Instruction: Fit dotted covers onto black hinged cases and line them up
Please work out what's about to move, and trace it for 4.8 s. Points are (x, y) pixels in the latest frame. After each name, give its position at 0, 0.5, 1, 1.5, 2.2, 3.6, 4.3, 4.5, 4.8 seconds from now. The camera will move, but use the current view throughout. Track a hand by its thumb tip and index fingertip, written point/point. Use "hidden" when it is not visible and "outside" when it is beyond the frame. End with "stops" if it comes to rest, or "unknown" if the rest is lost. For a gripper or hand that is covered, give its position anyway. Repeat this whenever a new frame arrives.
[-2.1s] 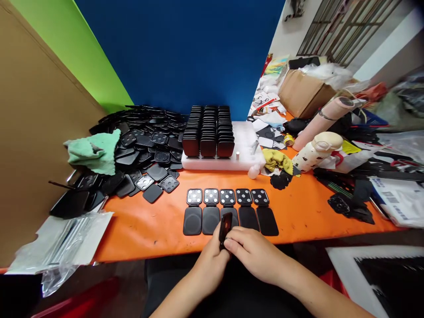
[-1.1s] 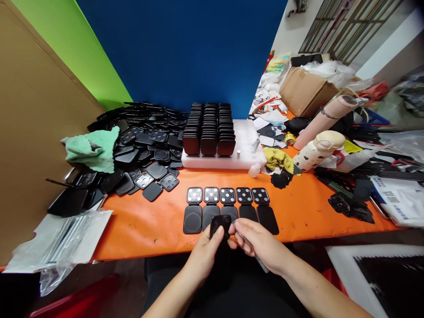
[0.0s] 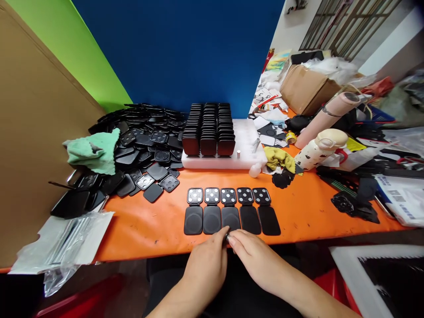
black hinged case with dotted lid: (227, 238) (223, 237) (219, 236) (216, 239) (169, 214) (176, 211) stops
black hinged case with dotted lid: (163, 177) (163, 177) (163, 177) (163, 177) (163, 177) (187, 218) (216, 221) (215, 226) (211, 240)
silver metal rod tool: hidden hidden (244, 275) (243, 277) (224, 258) (215, 219) (225, 226) (231, 227) (242, 229)
left hand: (222, 246)/(228, 228) (224, 252)/(231, 232) (222, 235)/(228, 229) (216, 242)/(224, 231) (170, 195)/(167, 184) (193, 214)/(196, 208) (212, 247)/(217, 211) (217, 252)/(219, 215) (199, 213)/(221, 220)
right hand: (231, 235)/(227, 248) (224, 238)/(237, 254) (221, 240)/(224, 252) (221, 231)/(220, 242) (215, 220)/(209, 238) (214, 221)/(207, 222) (215, 230)/(216, 234) (216, 226)/(217, 239) (235, 209)/(227, 214)

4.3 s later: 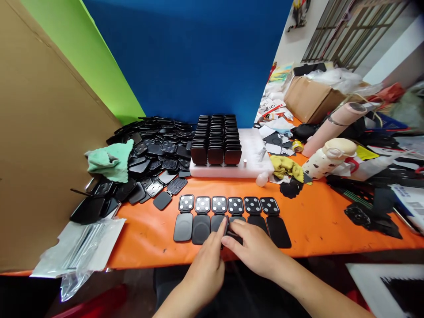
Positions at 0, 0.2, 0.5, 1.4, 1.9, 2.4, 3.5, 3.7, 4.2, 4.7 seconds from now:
black hinged case with dotted lid: (225, 230) (224, 235) (221, 249) (219, 237) (220, 235) (227, 229) (230, 240) (238, 250) (235, 246) (237, 244)
silver metal rod tool: (234, 235) (241, 236) (252, 239) (243, 251) (241, 245) hidden (259, 265) (270, 280) (262, 276) (262, 271)
left hand: (221, 256)/(226, 220) (227, 262)/(227, 224) (209, 221)/(230, 229) (209, 217)/(227, 224) (210, 216)/(227, 223) (229, 250)/(225, 217) (234, 244)/(238, 235) (235, 258)/(245, 239) (237, 254)/(245, 241) (230, 258)/(236, 237)
right hand: (224, 239)/(226, 243) (226, 235)/(227, 248) (244, 218)/(236, 223) (230, 255)/(230, 255) (229, 243)/(233, 255) (233, 237)/(232, 242) (241, 232)/(239, 246) (243, 240)/(248, 258) (244, 237)/(243, 254) (242, 243)/(243, 260)

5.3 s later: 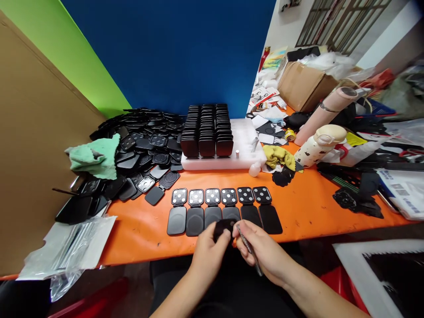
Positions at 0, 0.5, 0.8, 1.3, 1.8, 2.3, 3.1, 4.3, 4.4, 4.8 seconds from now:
black hinged case with dotted lid: (224, 230) (227, 228) (230, 228) (224, 222) (232, 236) (249, 241) (241, 221) (285, 209) stops
silver metal rod tool: (251, 253) (242, 240) (237, 234) (250, 247) (258, 269) (272, 284) (281, 253) hidden hidden (273, 208)
left hand: (228, 231)/(232, 231) (226, 235)/(232, 218) (226, 242)/(229, 220) (227, 222)/(231, 225) (232, 242)/(240, 230) (248, 248)/(260, 232) (239, 217)/(246, 214) (298, 245)/(289, 215) (298, 245)/(289, 215) (274, 221)/(279, 227)
right hand: (239, 220)/(234, 238) (233, 228)/(230, 240) (230, 232)/(233, 243) (238, 215)/(235, 234) (235, 236)/(235, 244) (248, 224)/(256, 239) (261, 229)/(261, 237) (296, 213)/(284, 202) (291, 203)/(283, 198) (287, 182)/(273, 185)

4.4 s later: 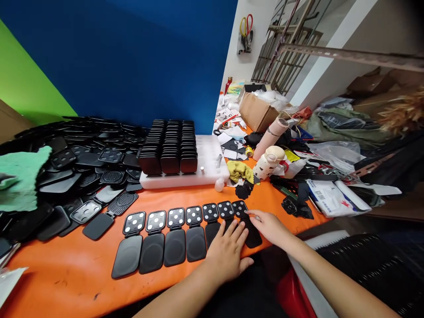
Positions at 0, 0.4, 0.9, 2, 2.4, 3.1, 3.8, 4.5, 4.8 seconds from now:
silver metal rod tool: hidden (235, 225) (250, 257) (248, 256) (247, 252) stops
bunch of thin black square covers: (244, 190) (244, 190) (242, 189) (247, 187) (260, 193) (253, 190) (246, 186) (240, 185) (251, 192)
left hand: (256, 261)/(249, 229) (235, 240)/(240, 245) (242, 265)/(243, 266) (241, 262)/(242, 264) stops
right hand: (251, 218)/(245, 213) (245, 199)/(235, 201) (238, 195)/(247, 187) (248, 194)/(249, 184) (265, 187)/(264, 190) (261, 191)/(257, 186) (252, 188)/(254, 190) (241, 183)/(243, 183) (247, 187)/(249, 186)

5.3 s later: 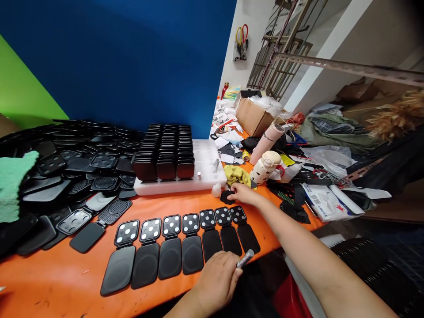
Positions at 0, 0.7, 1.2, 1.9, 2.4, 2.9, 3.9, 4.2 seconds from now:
black hinged case with dotted lid: (100, 224) (100, 224) (100, 224) (100, 224) (97, 230) (110, 238) (186, 261) (188, 260)
silver metal rod tool: (244, 260) (245, 257) (244, 256) (236, 250) (227, 243) (225, 246) (203, 261) (195, 267)
bunch of thin black square covers: (229, 196) (251, 193) (254, 191) (248, 201) stops
left hand: (239, 269)/(241, 271) (239, 269)/(241, 271) (239, 267)/(241, 269) (240, 267)/(243, 262) (95, 237)/(89, 228) (90, 258)/(93, 254) (185, 286)/(186, 239) (186, 293)/(186, 246)
right hand: (228, 194)/(231, 193) (255, 188)/(255, 190) (262, 183)/(262, 186) (236, 246)/(226, 246) (224, 240)/(216, 242) (214, 249)/(209, 254) (193, 256)/(191, 261) (186, 275)/(191, 273)

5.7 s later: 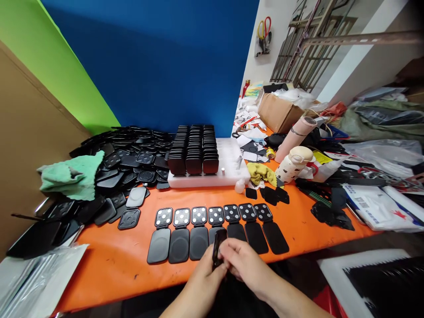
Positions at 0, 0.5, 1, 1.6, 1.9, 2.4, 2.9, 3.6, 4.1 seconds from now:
black hinged case with dotted lid: (219, 247) (221, 248) (208, 249) (217, 249) (216, 245) (209, 244) (217, 259) (209, 252) (194, 279)
silver metal rod tool: (229, 265) (233, 266) (238, 267) (237, 268) (236, 268) (235, 269) (245, 281) (235, 287) (224, 278)
left hand: (227, 262)/(228, 240) (213, 273)/(222, 236) (218, 250)/(222, 243) (211, 263)/(216, 236) (213, 259)/(219, 235) (214, 244)/(221, 239) (216, 267)/(229, 248) (212, 254)/(220, 246) (208, 281)/(218, 263)
right hand: (221, 243)/(222, 259) (224, 246)/(222, 259) (227, 235)/(223, 255) (222, 251)/(217, 261) (214, 246)/(225, 262) (220, 239)/(223, 255) (226, 246)/(228, 261) (220, 256)/(218, 265) (214, 251)/(217, 278)

